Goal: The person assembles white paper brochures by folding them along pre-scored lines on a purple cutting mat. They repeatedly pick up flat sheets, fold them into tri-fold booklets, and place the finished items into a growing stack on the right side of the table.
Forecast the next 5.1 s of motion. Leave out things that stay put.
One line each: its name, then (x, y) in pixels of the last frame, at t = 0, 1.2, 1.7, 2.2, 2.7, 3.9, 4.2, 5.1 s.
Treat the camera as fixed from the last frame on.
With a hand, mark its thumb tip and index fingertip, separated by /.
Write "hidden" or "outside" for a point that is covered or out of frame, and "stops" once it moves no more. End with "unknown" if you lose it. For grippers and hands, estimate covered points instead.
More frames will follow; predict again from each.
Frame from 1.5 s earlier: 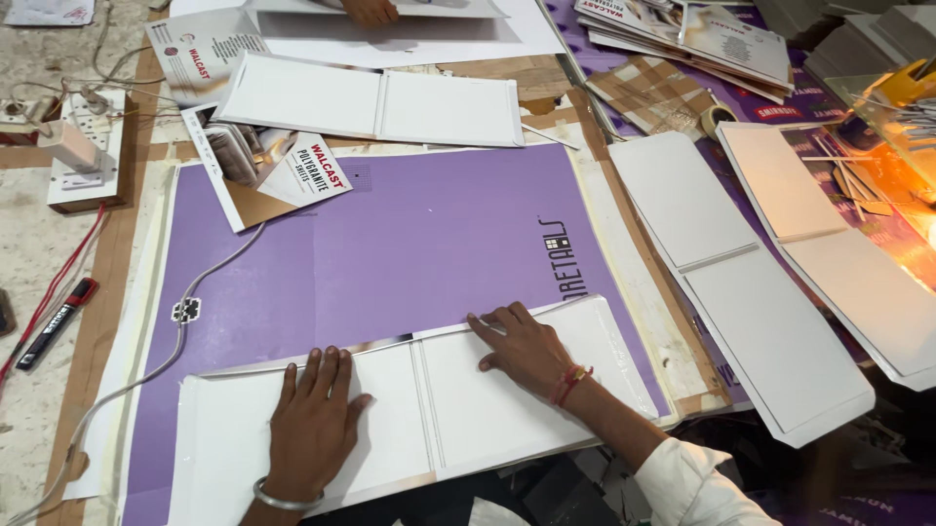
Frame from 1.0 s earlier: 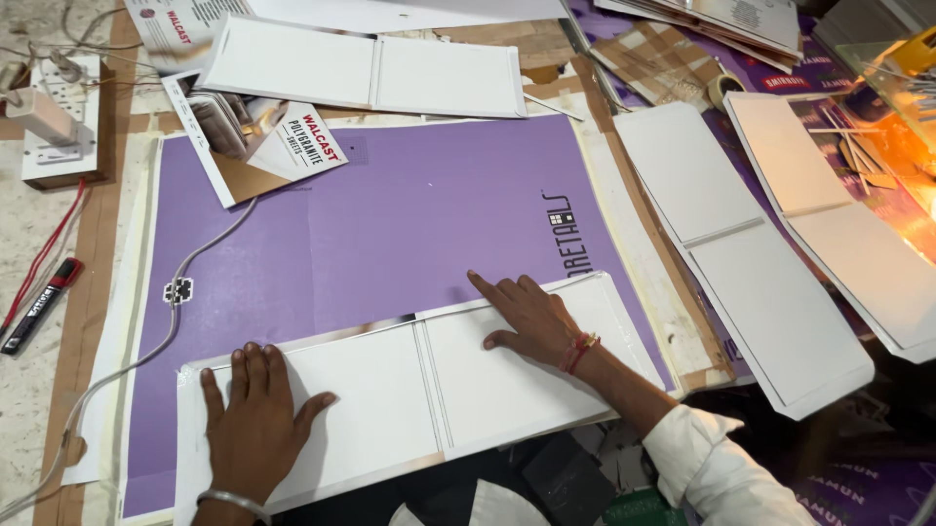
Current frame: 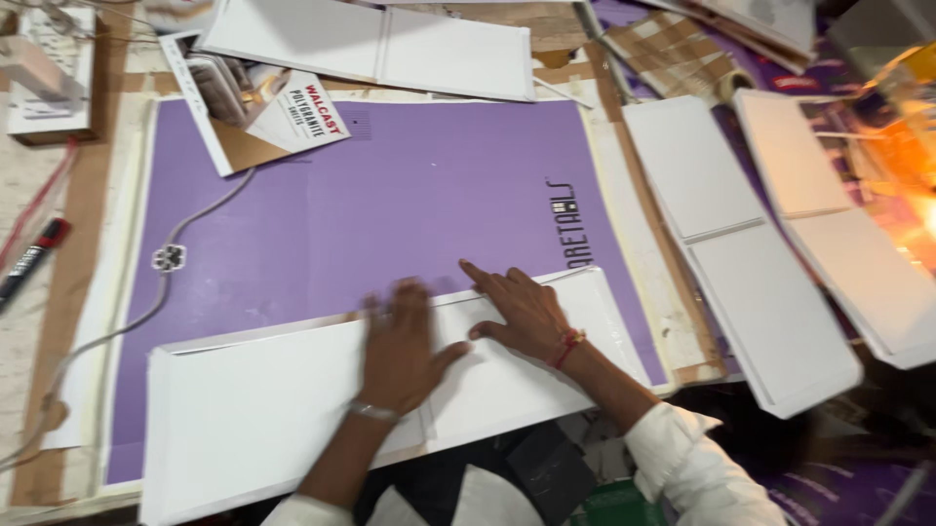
white folding brochure cover: (417, 380) (388, 384) (397, 394) (390, 399) (382, 396) (391, 375) (415, 484) outside
left hand: (463, 347)/(412, 291) (348, 382)/(284, 332) (409, 375)/(341, 320) (518, 359)/(487, 293) (544, 356)/(498, 286) (393, 442)/(396, 419) outside (328, 390)/(301, 359)
right hand: (473, 340)/(467, 262) (494, 331)/(478, 253) (521, 338)/(503, 281) (533, 338)/(512, 256) (526, 335)/(507, 264) (630, 297)/(596, 256) (512, 341)/(490, 291) (445, 373)/(448, 323)

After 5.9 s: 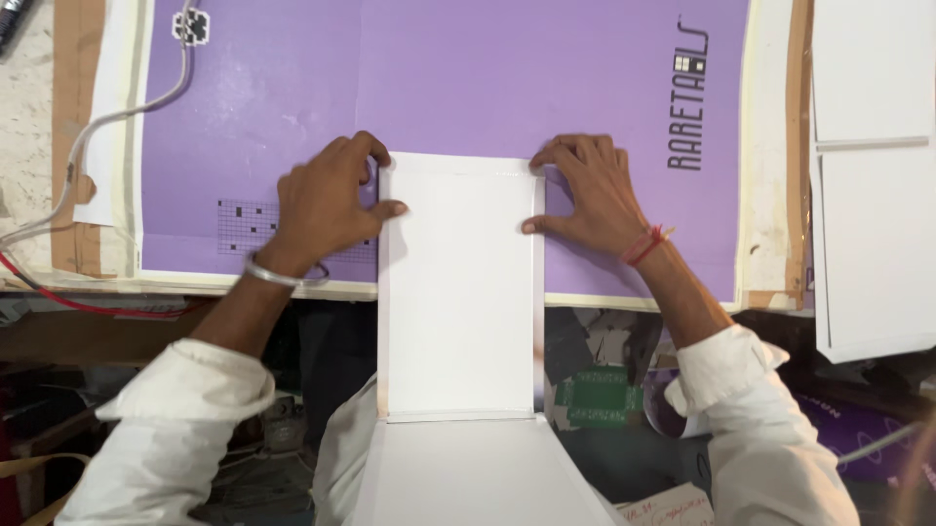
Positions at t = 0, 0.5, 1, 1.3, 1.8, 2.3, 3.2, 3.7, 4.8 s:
white folding brochure cover: (462, 402) (466, 405) (470, 416) (466, 422) (468, 447) (496, 365) (525, 132) (385, 384) (384, 383)
left hand: (403, 217)/(375, 160) (413, 218)/(402, 172) (465, 219)/(434, 189) (457, 249)/(414, 174) outside (393, 450)/(428, 424) (519, 238)/(543, 214) (338, 446)/(376, 441) (333, 183)/(322, 152)
right hand: (525, 234)/(545, 163) (527, 222)/(527, 171) (499, 261)/(522, 204) (503, 252)/(521, 204) (482, 231)/(494, 203) (582, 254)/(586, 231) (590, 306)/(594, 271) (528, 254)/(530, 242) (483, 198)/(495, 176)

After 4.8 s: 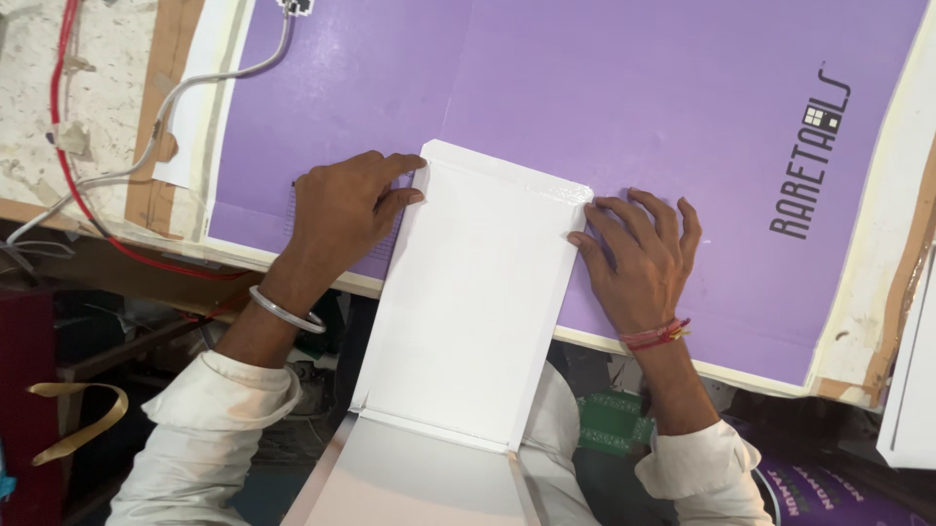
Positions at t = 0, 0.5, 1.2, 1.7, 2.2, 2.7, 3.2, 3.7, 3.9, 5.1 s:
white folding brochure cover: (442, 409) (444, 420) (480, 331) (466, 358) (471, 345) (490, 365) (574, 349) hidden hidden hidden
white folding brochure cover: (916, 387) (916, 387) (916, 387) (916, 387) (916, 387) (916, 387) (916, 387) (916, 387) (916, 387) (849, 464)
left hand: (425, 194)/(420, 161) (414, 194)/(407, 168) (462, 213)/(455, 185) (433, 309)/(434, 258) (480, 280)/(491, 212) (397, 322)/(393, 274) (476, 392)/(488, 355) (838, 400)/(863, 325) (721, 395)/(730, 362) (513, 261)/(540, 217)
right hand: (573, 233)/(591, 214) (563, 236)/(582, 210) (573, 250)/(580, 222) (542, 325)/(548, 280) (522, 292)/(526, 225) (539, 325)/(565, 275) (629, 338)/(645, 304) (804, 446)/(865, 451) (881, 456)/outside (672, 333)/(764, 261)

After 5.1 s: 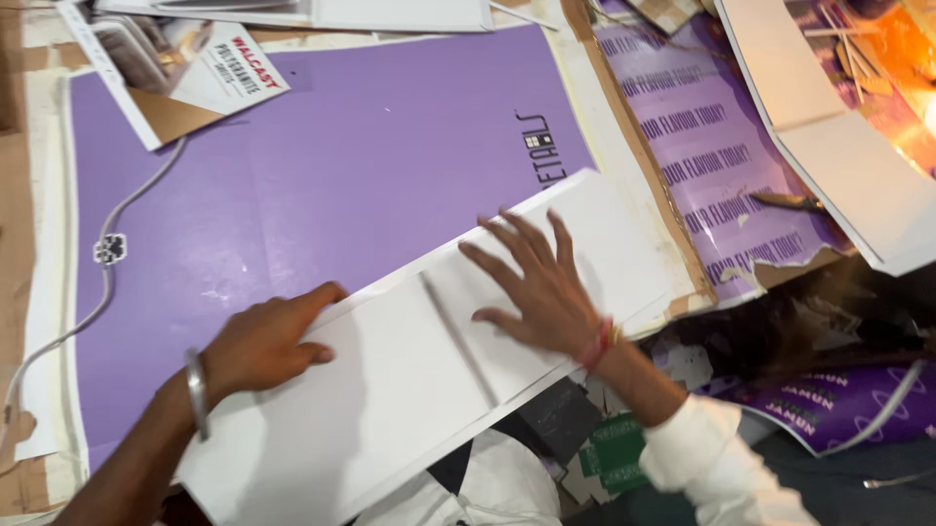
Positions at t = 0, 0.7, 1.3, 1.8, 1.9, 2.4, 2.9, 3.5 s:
white folding brochure cover: (456, 339) (415, 353) (412, 345) (396, 345) (401, 348) (398, 356) (400, 350) (383, 360)
left hand: (341, 357)/(346, 313) (281, 333)/(282, 308) (284, 384)/(219, 327) (380, 324)/(319, 247) (437, 342)/(401, 270) (290, 349)/(212, 312) (501, 315)/(446, 248) (521, 296)/(466, 228)
right hand: (473, 330)/(462, 249) (472, 294)/(460, 253) (476, 336)/(451, 247) (463, 331)/(438, 253) (462, 335)/(435, 258) (461, 344)/(441, 264) (490, 316)/(449, 228) (515, 290)/(499, 215)

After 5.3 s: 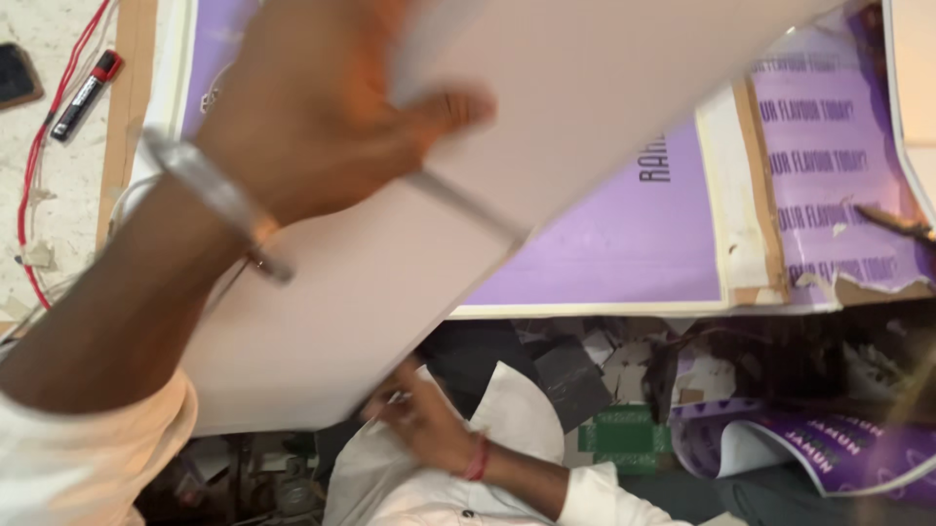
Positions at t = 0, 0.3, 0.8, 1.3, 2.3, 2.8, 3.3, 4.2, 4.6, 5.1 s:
white folding brochure cover: (453, 197) (416, 283) (452, 257) (425, 240) (428, 251) (428, 258) (431, 281) (436, 248) (435, 217) (535, 126)
right hand: (387, 408)/(381, 383) (419, 363)/(411, 334) (539, 206)/(549, 166) (513, 242)/(519, 170) (514, 236)/(518, 173) (510, 242)/(519, 174) (575, 258)/(578, 176) (600, 246)/(616, 183) (619, 243)/(644, 223) (872, 268)/(758, 240)

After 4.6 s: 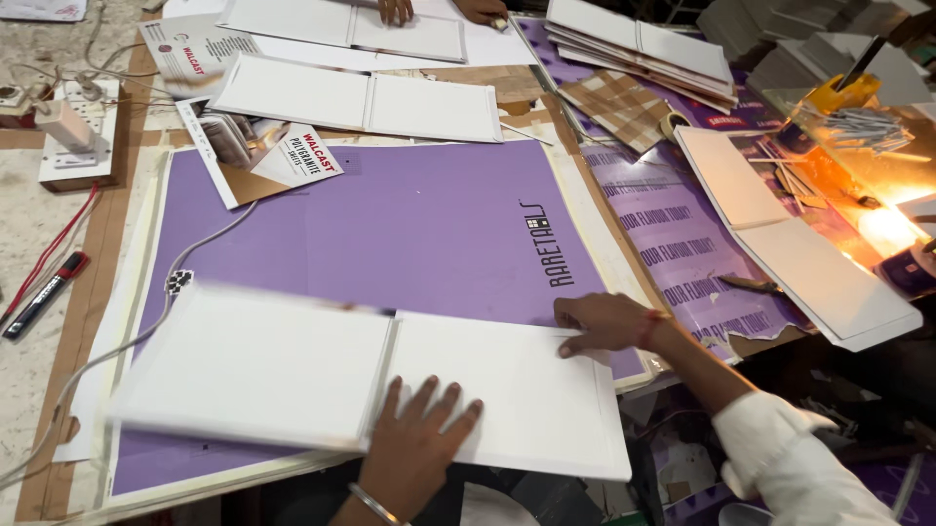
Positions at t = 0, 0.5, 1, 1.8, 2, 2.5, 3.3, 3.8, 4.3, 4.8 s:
white folding brochure cover: (380, 383) (424, 315) (371, 432) (402, 440) (412, 470) (407, 518) (429, 521) outside outside outside
left hand: (437, 440)/(476, 402) (407, 396)/(401, 362) (356, 471)/(366, 449) outside (365, 511)/(363, 497) (329, 366)/(305, 326) (338, 378)/(314, 340) (347, 381)/(315, 346) (359, 388)/(347, 365) (410, 413)/(361, 380)
right hand: (556, 356)/(572, 330) (708, 378)/(631, 362) (604, 484)/(539, 443) (412, 366)/(408, 353) (418, 364)/(409, 357) (438, 357)/(430, 328) (442, 360)/(443, 304) (450, 362)/(449, 303) (444, 361)/(436, 324) (426, 406)/(422, 346)

